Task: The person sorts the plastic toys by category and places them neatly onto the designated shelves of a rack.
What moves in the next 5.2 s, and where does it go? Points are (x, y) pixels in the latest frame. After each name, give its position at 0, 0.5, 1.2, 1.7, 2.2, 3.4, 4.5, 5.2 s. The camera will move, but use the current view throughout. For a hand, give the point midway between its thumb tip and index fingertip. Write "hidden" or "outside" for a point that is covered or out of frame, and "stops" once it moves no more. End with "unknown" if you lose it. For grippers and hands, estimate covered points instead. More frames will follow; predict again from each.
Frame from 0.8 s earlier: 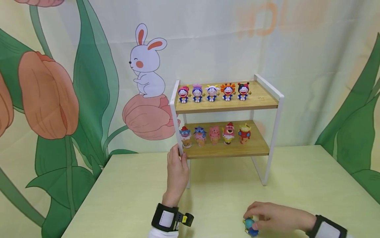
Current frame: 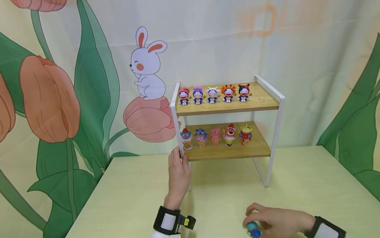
blue figurine with teal hat: (254, 229) (255, 225) (256, 205) (261, 186) (266, 177) (273, 108) (261, 89) (257, 91)
right hand: (241, 219) (242, 215) (243, 197) (246, 181) (251, 173) (257, 111) (246, 91) (244, 94)

